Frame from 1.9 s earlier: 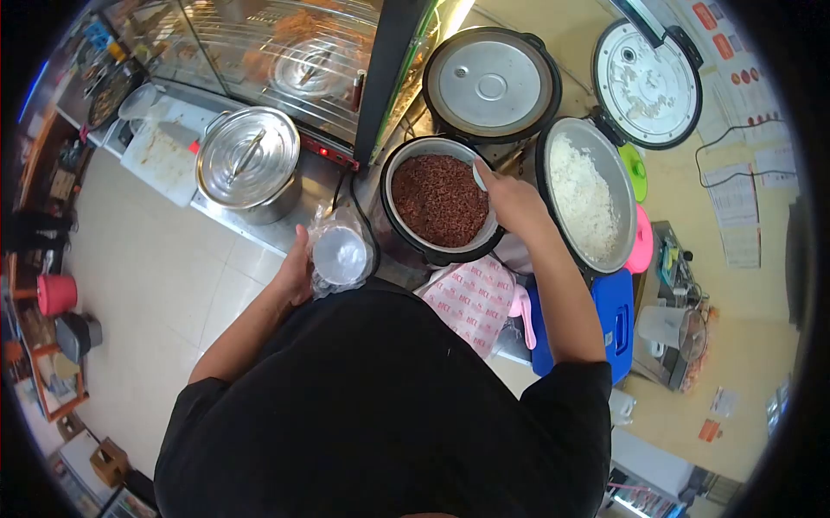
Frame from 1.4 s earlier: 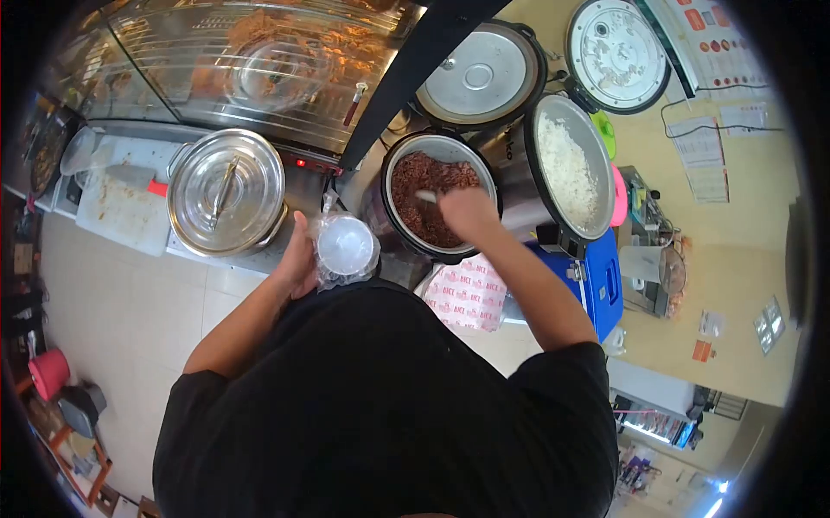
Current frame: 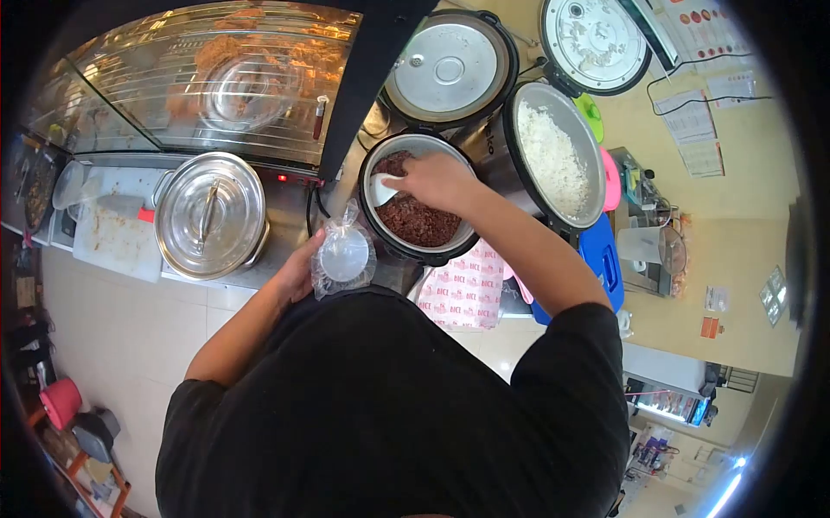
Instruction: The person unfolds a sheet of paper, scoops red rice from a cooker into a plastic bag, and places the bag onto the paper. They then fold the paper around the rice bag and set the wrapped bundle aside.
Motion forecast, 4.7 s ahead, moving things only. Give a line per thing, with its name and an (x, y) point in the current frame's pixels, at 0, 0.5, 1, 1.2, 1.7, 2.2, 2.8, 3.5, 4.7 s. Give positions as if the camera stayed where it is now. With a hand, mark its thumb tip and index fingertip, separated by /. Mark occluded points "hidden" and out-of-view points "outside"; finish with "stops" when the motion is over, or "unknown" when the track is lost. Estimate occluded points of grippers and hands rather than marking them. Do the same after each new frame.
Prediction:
white plastic rice spoon: (385, 189) (399, 219) (397, 177) (421, 164) (436, 159) (435, 210) (440, 217) (451, 169) (430, 212)
white cup covered in a clear plastic bag: (344, 255) (343, 257) (338, 256) (335, 254) (344, 250) (357, 241) (350, 237) (439, 168) (346, 222)
left hand: (321, 228)/(345, 235) (319, 229)/(341, 238) (316, 231)/(339, 241) (314, 228)/(339, 237) (328, 216)/(353, 227) (339, 205)/(373, 219) (335, 201)/(359, 214) (428, 133)/(452, 145) (316, 190)/(348, 192)
right hand: (410, 182)/(394, 185) (422, 219)/(415, 218) (431, 185)/(420, 182) (455, 169)/(443, 166) (461, 165)/(457, 165) (448, 216)/(429, 206) (449, 217)/(439, 220) (467, 219)/(463, 178) (442, 218)/(428, 217)

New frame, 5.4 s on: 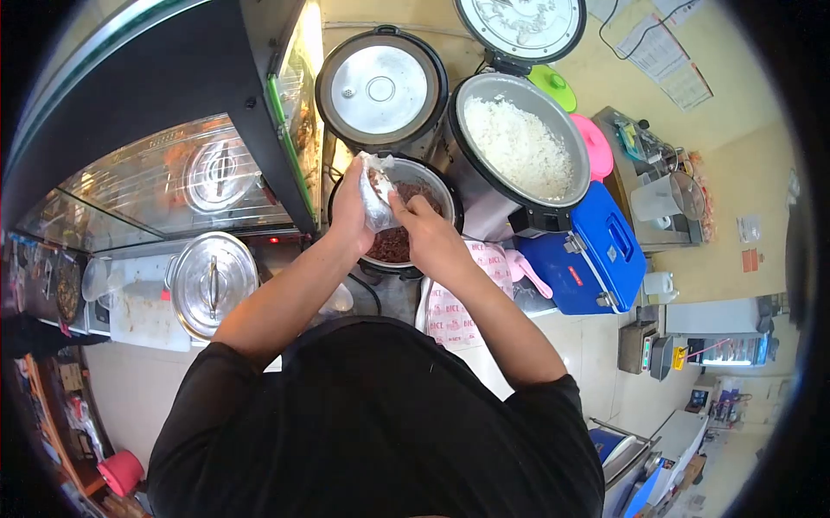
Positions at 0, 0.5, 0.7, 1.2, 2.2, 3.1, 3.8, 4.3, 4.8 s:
white plastic rice spoon: (383, 186) (379, 185) (372, 192) (395, 189) (377, 189) (427, 208) stops
white cup covered in a clear plastic bag: (376, 194) (374, 199) (368, 201) (364, 201) (362, 201) (348, 204) (468, 287) (463, 285) (507, 273)
round portion of red rice: (377, 180) (379, 200) (376, 197) (366, 189) (372, 186) (361, 189) hidden hidden (464, 292)
left hand: (358, 160)/(380, 166) (347, 164)/(377, 168) (342, 170)/(374, 172) (332, 175)/(368, 171) (328, 180)/(363, 174) (316, 188)/(351, 173) (362, 261)/(375, 241) (341, 256)/(358, 242) (342, 253)/(358, 244)
right hand: (417, 233)/(394, 197) (410, 217)/(390, 187) (400, 220)/(383, 196) (411, 211)/(397, 192) (393, 216)/(380, 194) (436, 215)/(437, 194) (458, 299)/(477, 274) (456, 298)/(475, 272) (522, 270)/(506, 258)

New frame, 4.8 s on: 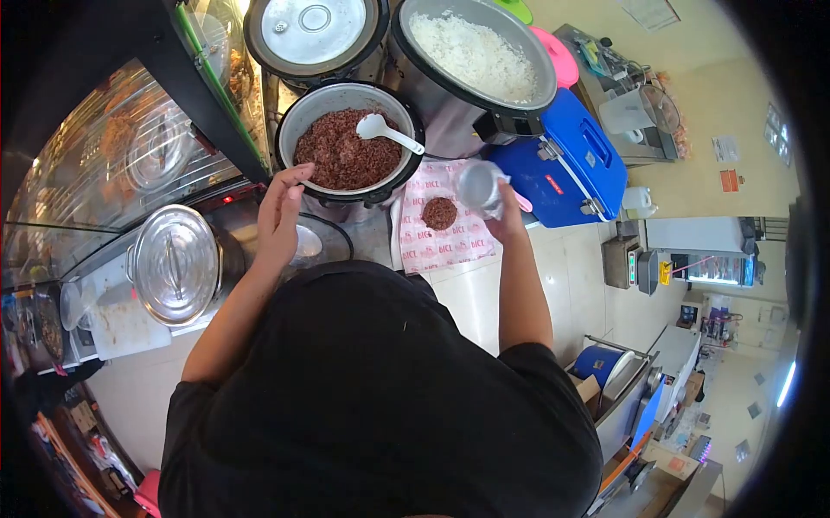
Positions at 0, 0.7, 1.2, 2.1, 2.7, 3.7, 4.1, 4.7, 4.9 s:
white plastic rice spoon: (384, 131) (363, 113) (323, 130) (368, 146) (348, 89) (356, 174) (376, 154) (343, 117) (350, 111)
white cup covered in a clear plastic bag: (481, 186) (275, 218) (293, 215) (273, 187) (341, 108) (281, 213) (267, 198) (329, 118) (325, 115)
left hand: (294, 187)/(311, 174) (234, 214)/(268, 195) (256, 206)/(285, 197) (253, 183)/(260, 168) (304, 84)/(332, 82) (242, 209)/(274, 191) (227, 195)/(249, 177) (322, 81)/(333, 92) (307, 78)/(327, 82)
right hand: (497, 180)/(478, 171) (389, 119)/(388, 104) (346, 139)/(347, 133) (375, 147)/(367, 151) (384, 121)/(369, 88) (358, 178)/(355, 179) (379, 154)/(375, 163) (376, 155)/(352, 117) (383, 138)/(362, 101)

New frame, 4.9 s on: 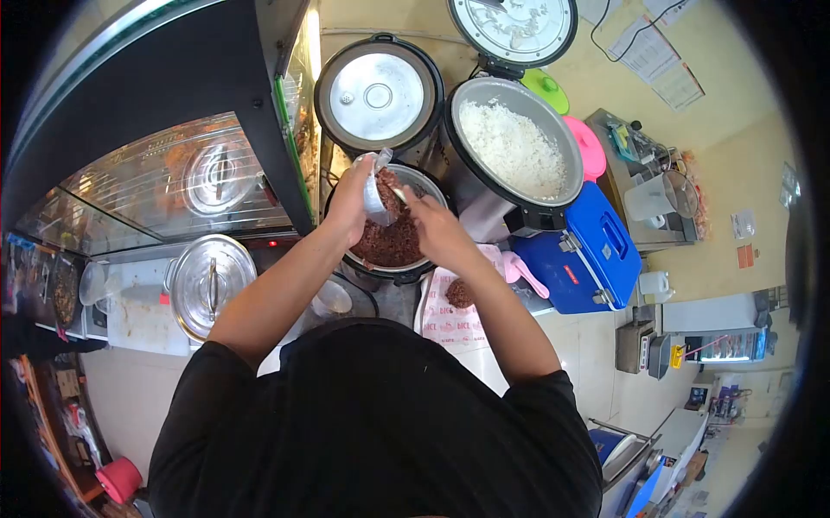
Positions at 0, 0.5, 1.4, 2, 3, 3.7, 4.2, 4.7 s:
white plastic rice spoon: (399, 194) (379, 183) (395, 183) (384, 173) (384, 176) (387, 176) (374, 186) (406, 192)
white cup covered in a clear plastic bag: (377, 193) (373, 191) (370, 190) (376, 190) (378, 185) (366, 191) (367, 203) (294, 300)
left hand: (367, 157)/(384, 163) (362, 162)/(376, 165) (344, 160)/(364, 161) (369, 172)/(367, 161) (356, 161)/(372, 156) (351, 158)/(376, 161) (341, 176)/(368, 173) (272, 294)/(289, 277)
right hand: (424, 222)/(411, 186) (395, 208)/(382, 197) (416, 197)/(402, 187) (405, 185)/(390, 180) (400, 202)/(388, 192) (404, 205)/(388, 189) (391, 215)/(378, 200) (470, 252)/(472, 242)

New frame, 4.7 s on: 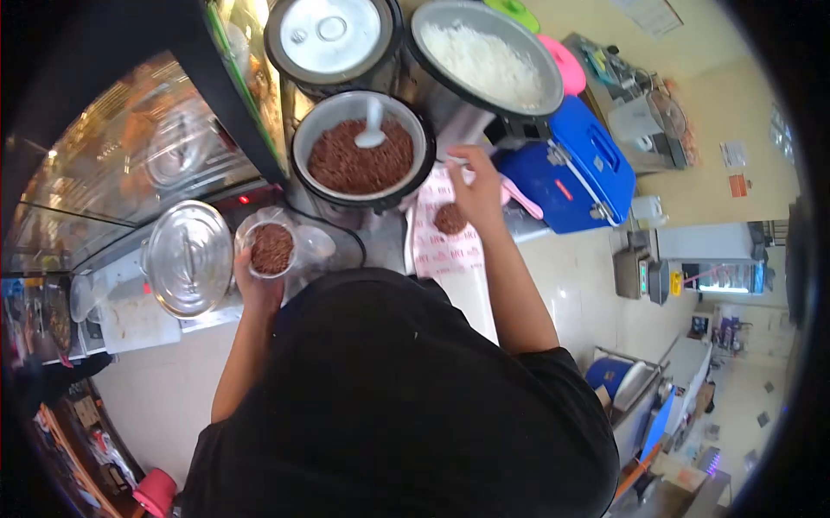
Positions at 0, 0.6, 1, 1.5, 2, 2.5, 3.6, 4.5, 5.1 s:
white cup covered in a clear plastic bag: (270, 249) (291, 260) stops
pink-printed wrapping paper sheet: (450, 223) (450, 223) (450, 223) (449, 215) (450, 218) (445, 222) (445, 222) (452, 231) (451, 241)
left hand: (246, 248)/(263, 227) (273, 270)/(263, 267) (415, 215)/(406, 194) (442, 263)/(443, 251) (425, 260)/(428, 254) (417, 240)/(416, 249) (452, 277)/(467, 245) (434, 235)/(436, 228) (461, 230)/(464, 199)
right hand: (451, 165)/(452, 153) (481, 251)/(484, 236) (489, 268)/(483, 249) (488, 250)/(488, 245) (500, 255)/(501, 249) (495, 236)/(493, 244) (480, 210)/(476, 195) (494, 231)/(499, 218) (485, 236)/(487, 231)

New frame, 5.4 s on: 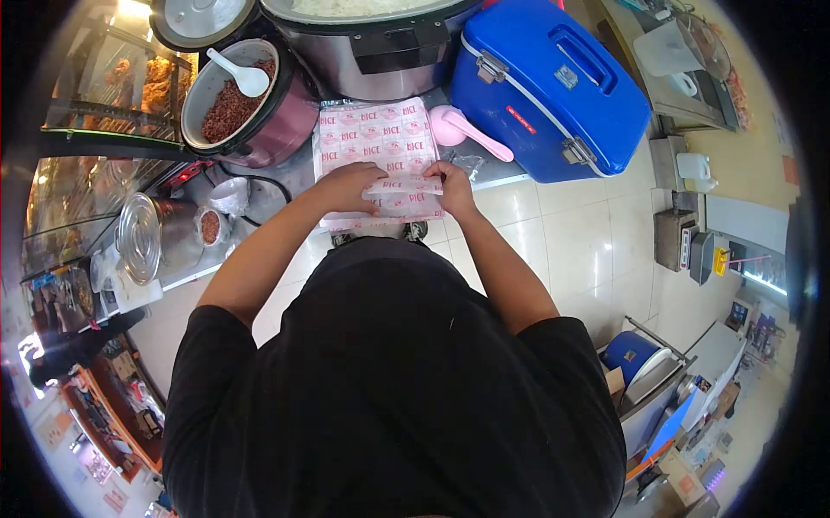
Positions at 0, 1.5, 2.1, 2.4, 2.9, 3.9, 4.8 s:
pink-printed wrapping paper sheet: (392, 196) (392, 196) (377, 199) (371, 204) (389, 200) (371, 201) (372, 201)
left hand: (374, 214)/(384, 176) (372, 213)/(384, 179) (340, 200)/(347, 185) (307, 187)/(307, 169) (373, 214)/(383, 178) (351, 210)/(348, 202) (353, 212)/(357, 194)
right hand: (434, 180)/(425, 176) (431, 180)/(430, 175) (415, 197)/(410, 191) (419, 207)/(411, 199) (427, 199)/(422, 194) (397, 207)/(399, 204) (397, 206)/(390, 192)

